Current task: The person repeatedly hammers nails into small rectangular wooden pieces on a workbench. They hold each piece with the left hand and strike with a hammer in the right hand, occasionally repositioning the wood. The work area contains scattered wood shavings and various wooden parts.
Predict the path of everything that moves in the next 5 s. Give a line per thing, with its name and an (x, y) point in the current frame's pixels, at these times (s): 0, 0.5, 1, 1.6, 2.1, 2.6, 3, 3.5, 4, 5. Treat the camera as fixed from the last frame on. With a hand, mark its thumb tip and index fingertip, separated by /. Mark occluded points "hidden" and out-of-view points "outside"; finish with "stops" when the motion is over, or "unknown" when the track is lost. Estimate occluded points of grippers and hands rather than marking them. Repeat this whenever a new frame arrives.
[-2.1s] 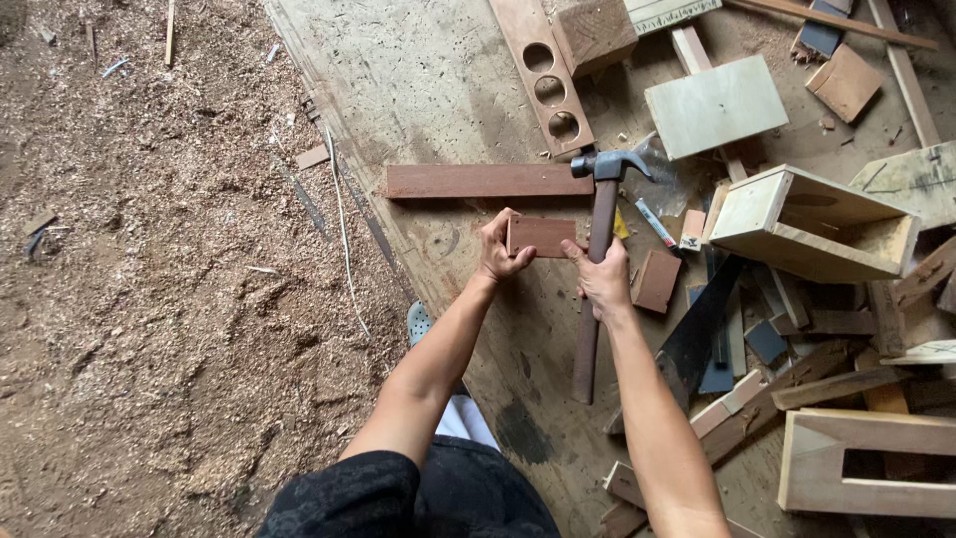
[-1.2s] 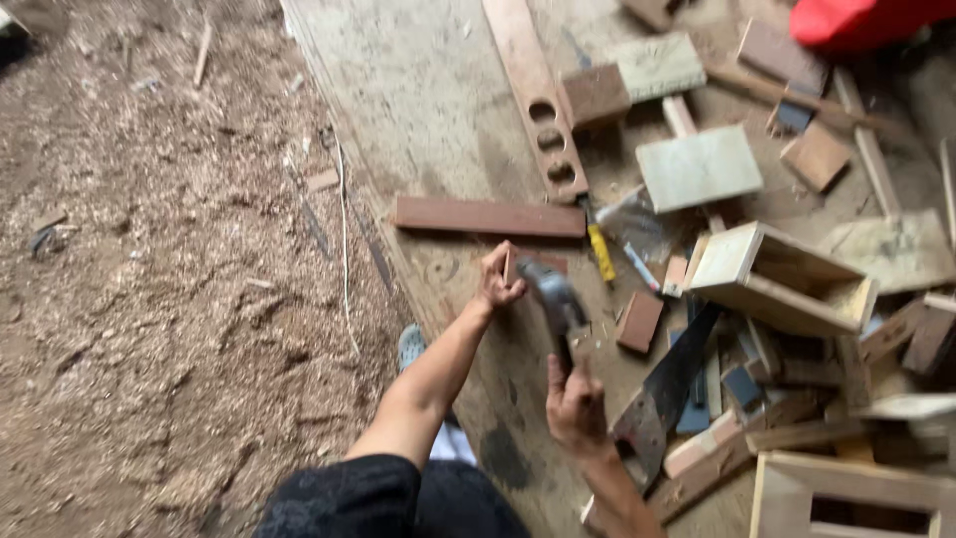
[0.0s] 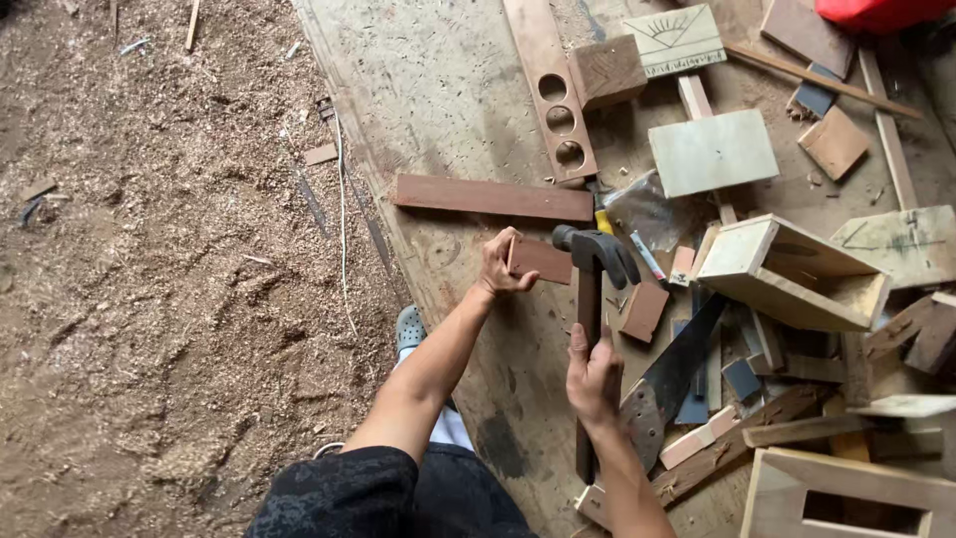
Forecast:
claw hammer with wooden handle: (589, 302) (575, 245) (564, 243) (570, 246) (594, 316) (615, 335) (608, 319) (604, 310) (563, 235) (554, 253)
left hand: (539, 270)/(520, 238) (520, 271)/(521, 239) (517, 266)/(523, 236) (517, 267)/(526, 237) (520, 263)/(525, 234) (523, 260)/(528, 233) (526, 261)/(530, 233) (524, 263)/(530, 235) (522, 261)/(528, 231) (532, 284)/(521, 236)
right hand: (576, 328)/(581, 329) (543, 293)/(572, 272) (545, 289)/(559, 246) (549, 284)/(575, 261) (587, 350)/(593, 345) (602, 357)/(615, 345) (590, 354)/(593, 342) (598, 339)/(608, 337) (533, 290)/(569, 222) (534, 297)/(558, 274)

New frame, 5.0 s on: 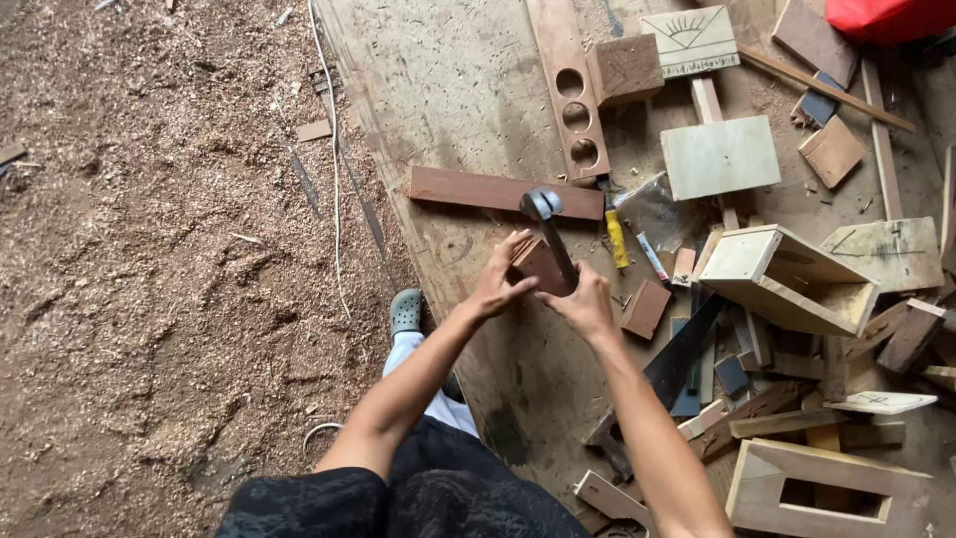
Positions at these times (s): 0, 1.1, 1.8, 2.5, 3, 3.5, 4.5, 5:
claw hammer with wooden handle: (559, 251) (578, 276) (569, 267) (561, 305) (587, 306) (604, 311) (612, 314) (594, 314)
left hand: (536, 281)/(525, 232) (536, 258)/(540, 231) (539, 260)/(544, 231) (535, 261)/(545, 231) (548, 273)/(540, 232) (548, 282)/(530, 241) (547, 278)/(528, 236) (542, 286)/(531, 243)
right hand: (537, 295)/(561, 272) (539, 302)/(571, 299) (536, 295)/(563, 285) (557, 320)/(565, 333) (581, 320)/(578, 334) (595, 326)/(585, 339) (598, 341)/(595, 350) (589, 347)/(590, 342)

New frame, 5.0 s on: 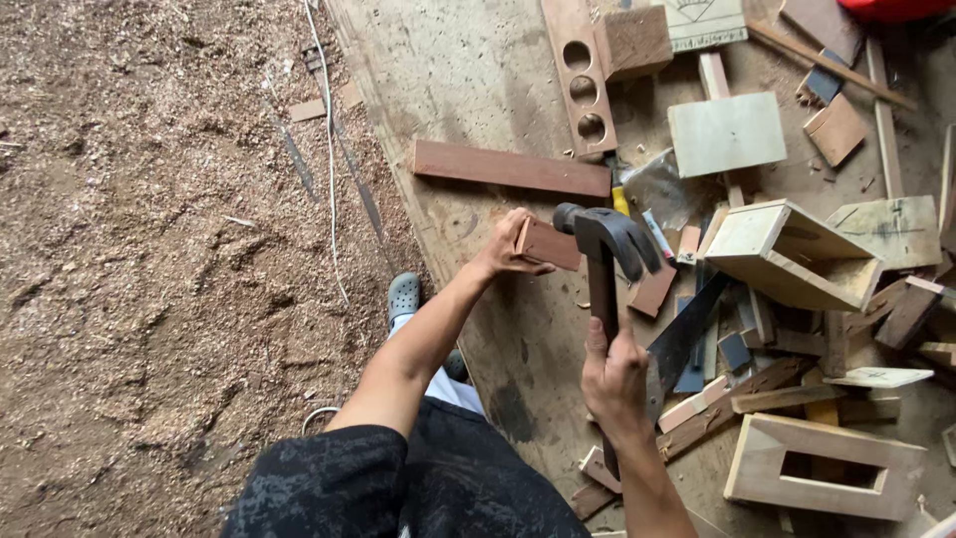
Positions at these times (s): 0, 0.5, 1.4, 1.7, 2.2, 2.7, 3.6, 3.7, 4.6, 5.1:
claw hammer with wooden handle: (602, 293) (614, 256) (620, 234) (626, 237) (640, 237) (645, 312) (654, 333) (653, 332) (628, 320) (640, 325)
small reddish L-shaped wooden assembly: (548, 245) (548, 240) (551, 234) (549, 234) (550, 228) (531, 224) (517, 229) (514, 232) (513, 236) (514, 228)
left hand: (547, 266)/(536, 222) (531, 253)/(526, 215) (529, 249)/(525, 216) (527, 271)/(519, 223) (530, 224)/(533, 235) (539, 242)/(521, 233) (504, 237)/(537, 213) (504, 249)/(530, 219) (511, 245)/(534, 227) (506, 252)/(528, 224)
right hand: (597, 327)/(598, 321) (549, 266)/(566, 282) (543, 244)/(574, 254) (541, 246)/(573, 254) (554, 248)/(574, 252) (594, 316)/(592, 330) (562, 331)/(556, 343) (559, 329)/(554, 341) (542, 321)/(537, 332) (551, 321)/(548, 335)

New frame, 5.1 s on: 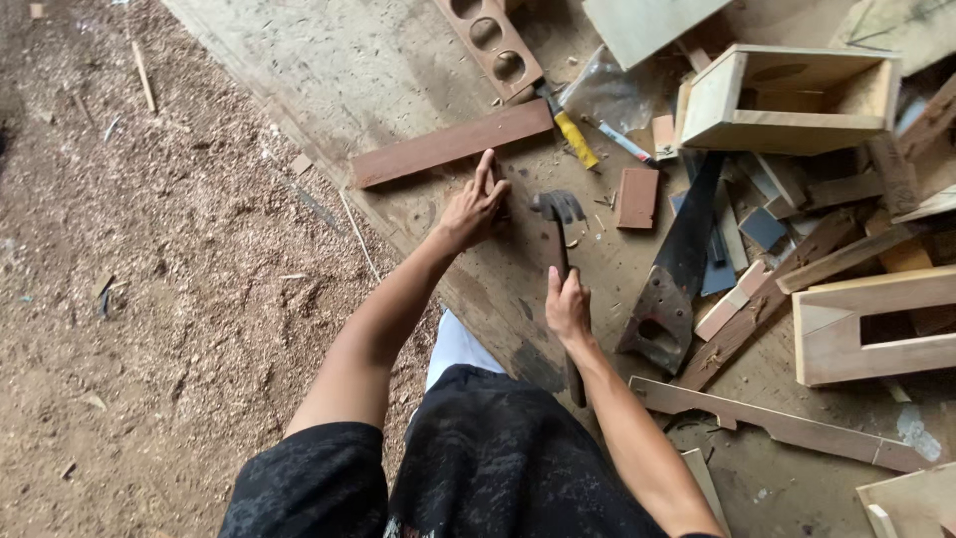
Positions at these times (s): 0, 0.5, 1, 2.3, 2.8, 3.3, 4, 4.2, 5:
claw hammer with wooden handle: (562, 262) (578, 263) (519, 287) (519, 287) (519, 287) (569, 266) (536, 285) (507, 307) (488, 337)
small reddish L-shaped wooden assembly: (491, 194) (488, 222) (536, 199) (506, 215) (504, 200) (496, 199) (500, 197) stops
left hand: (494, 220)/(503, 185) (510, 214)/(491, 189) (527, 230)/(519, 176) (500, 197)/(502, 203) (508, 178)/(500, 200) stops
right hand: (553, 273)/(561, 286) (575, 261)/(586, 277) (542, 202)/(537, 211) (511, 226)/(509, 218) (514, 212)/(512, 195) (556, 252)/(575, 240) (582, 278)/(585, 288) (568, 293)/(575, 299) (571, 318)/(575, 313)

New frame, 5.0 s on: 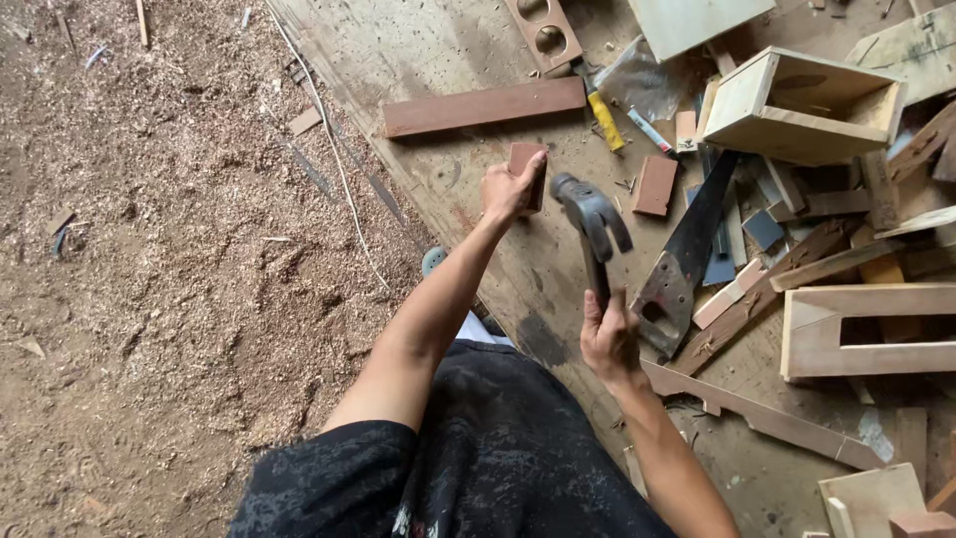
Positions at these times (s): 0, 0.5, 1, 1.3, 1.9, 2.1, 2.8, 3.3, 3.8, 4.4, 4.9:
claw hammer with wooden handle: (596, 269) (575, 258) (577, 259) (595, 252) (564, 262) (578, 274) (569, 279) (609, 273) (850, 167) (606, 239) (591, 290)
small reddish L-shaped wooden assembly: (527, 175) (530, 179) (526, 172) (528, 175) (525, 169) (528, 173) (524, 179) (521, 187) (538, 190) (515, 171) (549, 177)
left hand: (540, 156)/(528, 181) (542, 158)/(530, 180) (533, 154)/(529, 179) (535, 155)/(533, 177) (534, 153)/(530, 179) (532, 154)/(531, 174) (526, 158)/(526, 171) (521, 152)/(531, 175) (534, 154)/(547, 176) (518, 153)/(513, 159) (559, 166)/(536, 162)
right hand: (593, 296)/(594, 293) (577, 284)/(579, 295) (579, 296)/(582, 313) (598, 296)/(596, 296) (569, 288)/(577, 292) (579, 298)/(584, 293) (569, 315)/(577, 310) (550, 311)/(564, 312) (554, 213)/(557, 216) (569, 274)/(578, 288) (563, 325)/(561, 324)

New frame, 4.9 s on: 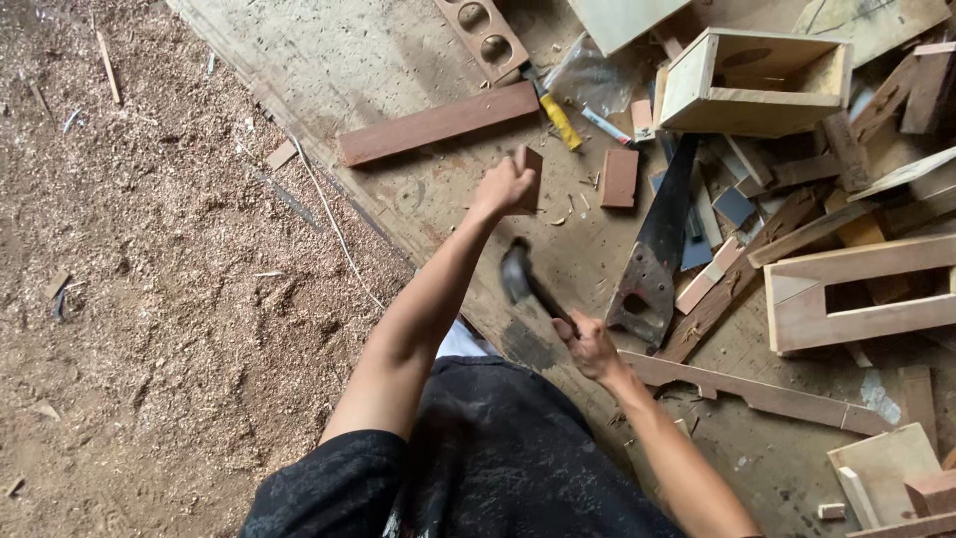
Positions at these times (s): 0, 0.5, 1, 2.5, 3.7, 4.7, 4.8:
claw hammer with wooden handle: (547, 302) (591, 280) (600, 254) (575, 250) (566, 256) (587, 264) (587, 263)
small reddish L-shaped wooden assembly: (526, 181) (525, 197) (520, 223) (510, 231) (509, 232) (489, 209) (486, 195)
left hand: (533, 169)/(511, 168) (517, 210)/(542, 183) (532, 236)/(528, 190) (522, 216)/(513, 199) (513, 218)/(509, 199) (496, 213)/(496, 189) (494, 205)/(488, 182)
right hand: (558, 328)/(558, 326) (580, 292)/(573, 310) (591, 262)/(581, 262) (571, 258)/(559, 268) (557, 260)/(547, 271) (584, 271)/(575, 281) (582, 269)/(574, 279)

